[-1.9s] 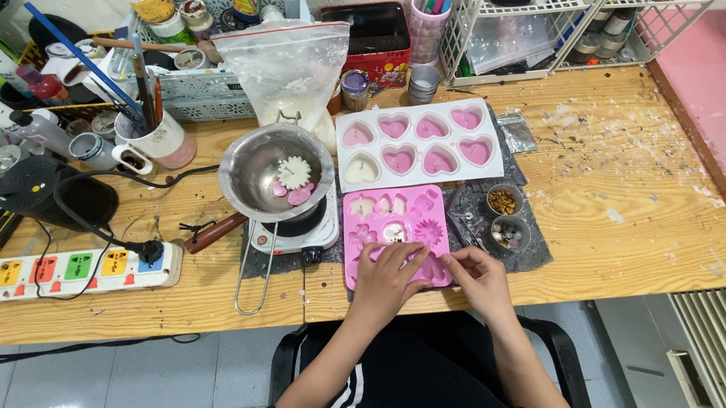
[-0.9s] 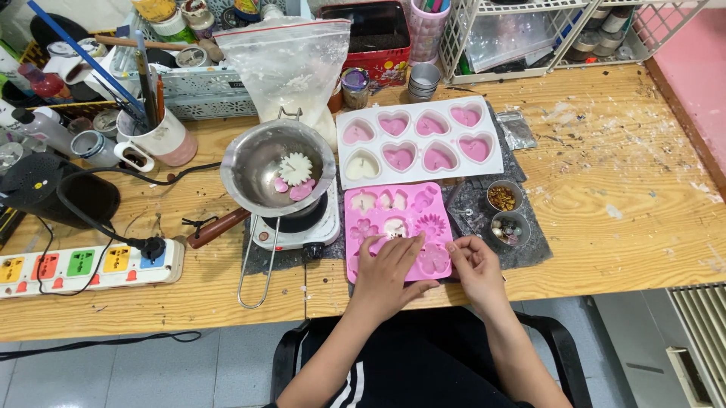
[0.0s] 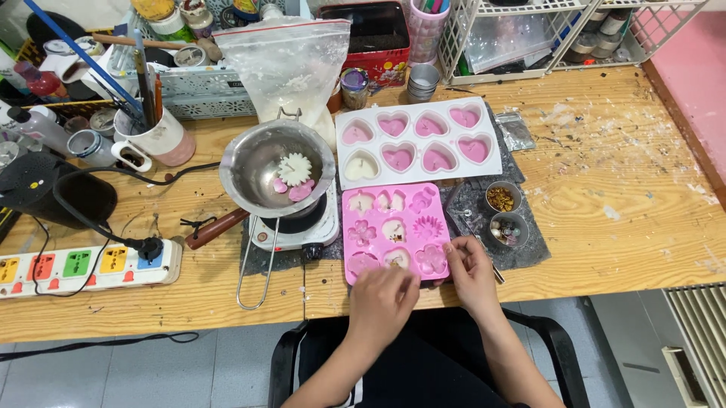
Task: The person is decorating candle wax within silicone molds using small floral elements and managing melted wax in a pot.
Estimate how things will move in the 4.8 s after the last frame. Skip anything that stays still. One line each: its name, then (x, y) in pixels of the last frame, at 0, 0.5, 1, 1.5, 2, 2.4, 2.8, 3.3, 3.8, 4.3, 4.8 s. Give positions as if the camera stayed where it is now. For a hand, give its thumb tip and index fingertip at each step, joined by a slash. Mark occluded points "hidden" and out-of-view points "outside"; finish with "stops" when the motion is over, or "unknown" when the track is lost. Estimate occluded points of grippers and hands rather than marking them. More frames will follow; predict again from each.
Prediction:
pink silicone flower mold: (396, 232) (392, 228) (392, 225) (392, 227) (390, 227) (390, 231) (387, 235) (385, 240) (379, 242) (379, 242) (388, 234)
small pink wax petal: hidden hidden hidden hidden hidden (428, 257) (431, 251) (328, 168) (289, 175) stops
left hand: (418, 278)/(407, 272) (408, 263)/(422, 277) (404, 264)/(411, 276) (407, 268)/(423, 277) (424, 280)/(415, 257) (422, 277)/(418, 258) (416, 279)/(418, 268) (412, 277)/(416, 268) (249, 244)/(253, 219) (271, 232)/(277, 204) (405, 274)/(408, 255)
right hand: (446, 249)/(444, 249) (443, 244)/(442, 245) (445, 238)/(441, 240) (444, 243)/(441, 241) (440, 262)/(436, 243) (432, 268)/(424, 250) (438, 259)/(438, 247) (318, 182)/(311, 169) (324, 172)/(315, 153) (426, 211)/(418, 194) (421, 275)/(422, 256)

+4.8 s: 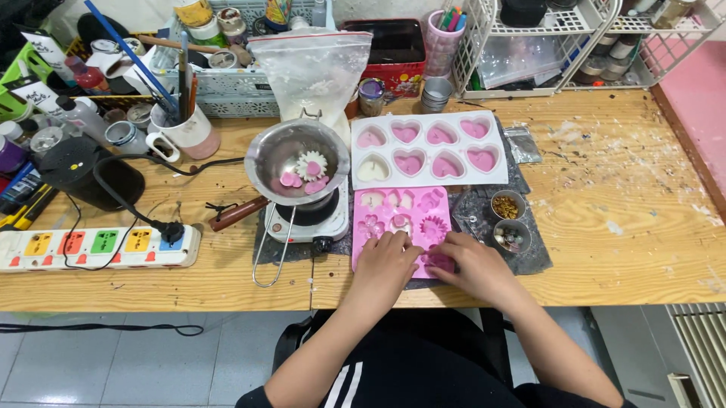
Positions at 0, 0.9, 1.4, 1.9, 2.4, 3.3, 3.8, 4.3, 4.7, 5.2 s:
left hand: (416, 269)/(419, 251) (421, 275)/(421, 261) (432, 273)/(431, 260) (436, 269)/(434, 254) (429, 255)/(424, 242) (407, 232)/(409, 213) (398, 229)/(399, 219) (391, 238)/(396, 217) (398, 229)/(398, 223) (400, 225)/(401, 216)
right hand: (431, 272)/(433, 254) (333, 162)/(325, 134) (458, 244)/(470, 254) (451, 264)/(444, 266) (450, 265)/(450, 269) (452, 241)/(458, 231) (434, 232)/(431, 217) (444, 230)/(443, 215) (428, 193)/(422, 181) (342, 148)/(335, 130)

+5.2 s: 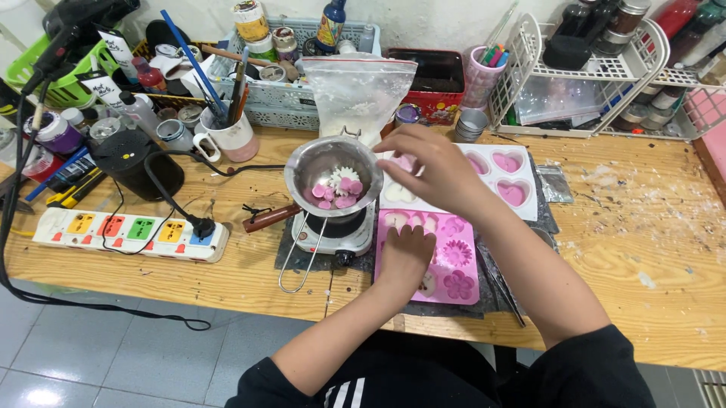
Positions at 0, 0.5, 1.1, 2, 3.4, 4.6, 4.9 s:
large pink wax piece: (394, 278) (394, 278) (394, 278) (399, 277) (419, 203) (338, 180) (338, 180)
left hand: (422, 249)/(423, 240) (367, 182)/(364, 156) (402, 290)/(397, 269) (390, 285)/(382, 280) (384, 289)/(373, 281) (395, 283)/(386, 280) (397, 282)/(393, 281)
right hand: (380, 170)/(376, 152) (469, 164)/(465, 159) (440, 264)/(435, 253) (404, 292)/(411, 268) (433, 208)/(428, 196) (417, 287)/(410, 267) (406, 289)/(404, 263)

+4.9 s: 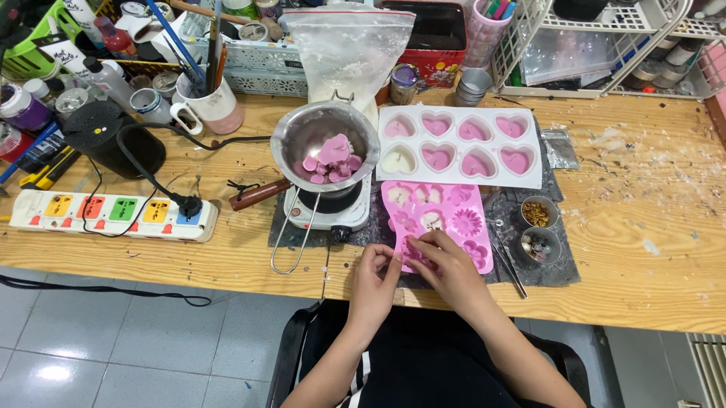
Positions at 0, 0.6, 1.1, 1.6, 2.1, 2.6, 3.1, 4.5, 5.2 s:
pink silicone flower mold: (436, 226) (435, 230) (432, 233) (428, 238) stops
steel melting bowl with wire handle: (326, 146) (326, 146) (326, 146) (326, 146) (326, 146) (333, 145) (331, 145) (385, 109) (339, 148)
small saucepan with wooden handle: (329, 195) (329, 195) (329, 195) (329, 195) (336, 198) (334, 192) (329, 191) (324, 160) (319, 191)
left hand: (400, 258)/(396, 257) (397, 262)/(390, 258) (398, 269)/(385, 250) (320, 278)/(325, 265) (250, 203)/(259, 200) (280, 215)/(289, 214) (305, 223)/(310, 246) (297, 219)/(300, 244) (298, 240)/(301, 265)
right hand: (410, 265)/(407, 239) (410, 255)/(404, 243) (416, 196)/(416, 187) (378, 219)/(374, 223) (324, 281)/(304, 255) (345, 234)/(327, 244) (376, 221)/(369, 237) (423, 208)/(412, 223) (384, 235)/(379, 248)

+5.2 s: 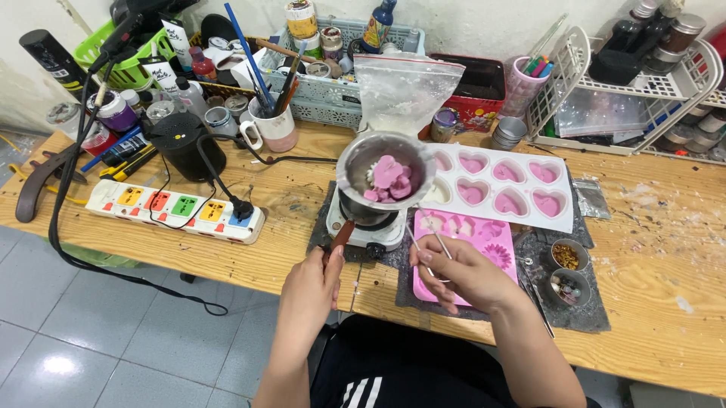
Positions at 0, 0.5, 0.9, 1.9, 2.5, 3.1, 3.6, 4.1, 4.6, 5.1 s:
steel melting bowl with wire handle: (386, 171) (370, 174) (372, 173) stops
left hand: (342, 248)/(340, 272) (349, 252)/(342, 277) (353, 251)/(351, 274) (426, 300)/(410, 284) (426, 285)/(422, 287) (426, 286)/(419, 284) (426, 290)/(413, 277) (426, 294)/(419, 279) (425, 294)/(424, 282) (437, 293)/(431, 288)
right hand: (422, 253)/(415, 264) (396, 257)/(387, 269) (401, 252)/(385, 260) (450, 295)/(448, 284) (442, 292)/(440, 270) (444, 291)/(441, 268) (445, 293)/(444, 280) (438, 293)/(440, 279) (423, 181)/(423, 172) (490, 249)/(481, 235)

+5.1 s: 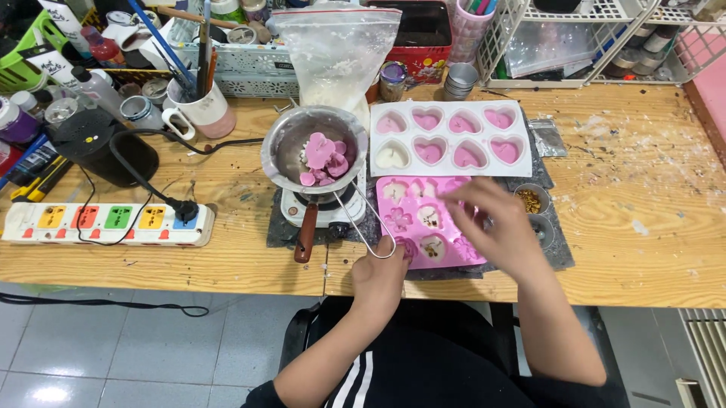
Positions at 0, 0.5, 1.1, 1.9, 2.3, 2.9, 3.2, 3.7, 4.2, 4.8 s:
left hand: (407, 260)/(401, 256) (400, 260)/(394, 250) (400, 261)/(390, 248) (370, 321)/(363, 308) (311, 158)/(310, 136) (418, 265)/(401, 230) (426, 278)/(417, 261) (425, 235)/(423, 211) (426, 233)/(425, 218) (425, 237)/(425, 220)
right hand: (449, 209)/(439, 196) (408, 257)/(408, 245) (409, 259)/(409, 244) (346, 136)/(341, 127) (393, 139)/(391, 131) (473, 197)/(466, 181) (474, 225)/(472, 205) (454, 230)/(450, 216) (445, 227)/(445, 216) (500, 259)/(511, 256)

